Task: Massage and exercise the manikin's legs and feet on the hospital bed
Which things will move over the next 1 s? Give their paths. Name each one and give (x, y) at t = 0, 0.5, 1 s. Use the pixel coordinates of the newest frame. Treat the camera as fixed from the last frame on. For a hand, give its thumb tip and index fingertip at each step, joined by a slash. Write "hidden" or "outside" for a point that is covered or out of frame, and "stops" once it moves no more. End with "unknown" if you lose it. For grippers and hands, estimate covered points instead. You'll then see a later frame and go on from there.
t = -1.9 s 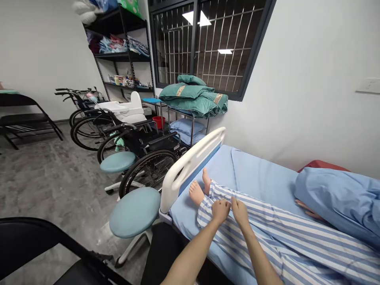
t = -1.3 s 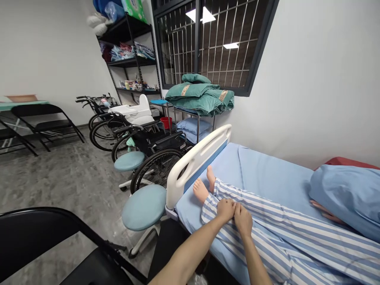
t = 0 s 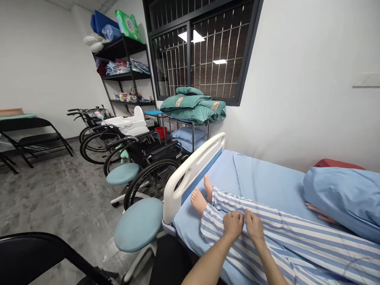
left hand: (239, 215)/(240, 218) (240, 216)/(242, 220) (245, 219)/(246, 225)
right hand: (246, 209)/(244, 221) (245, 217)/(241, 224) (251, 216)/(247, 227)

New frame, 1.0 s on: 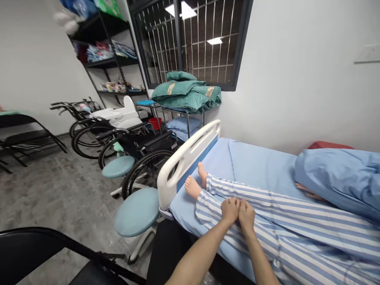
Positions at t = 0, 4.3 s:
manikin's left leg in striped pajamas: (237, 222) (254, 235)
left hand: (236, 203)/(238, 207) (254, 199)/(255, 208)
right hand: (242, 200)/(237, 209) (261, 204)/(256, 215)

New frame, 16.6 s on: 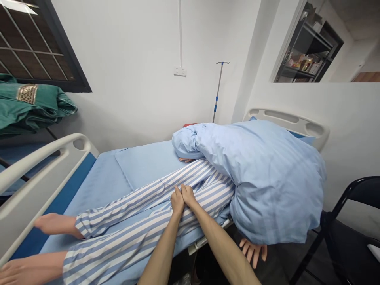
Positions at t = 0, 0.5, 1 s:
left hand: (176, 186)/(183, 195) (177, 186)/(183, 196) (181, 175)/(184, 185)

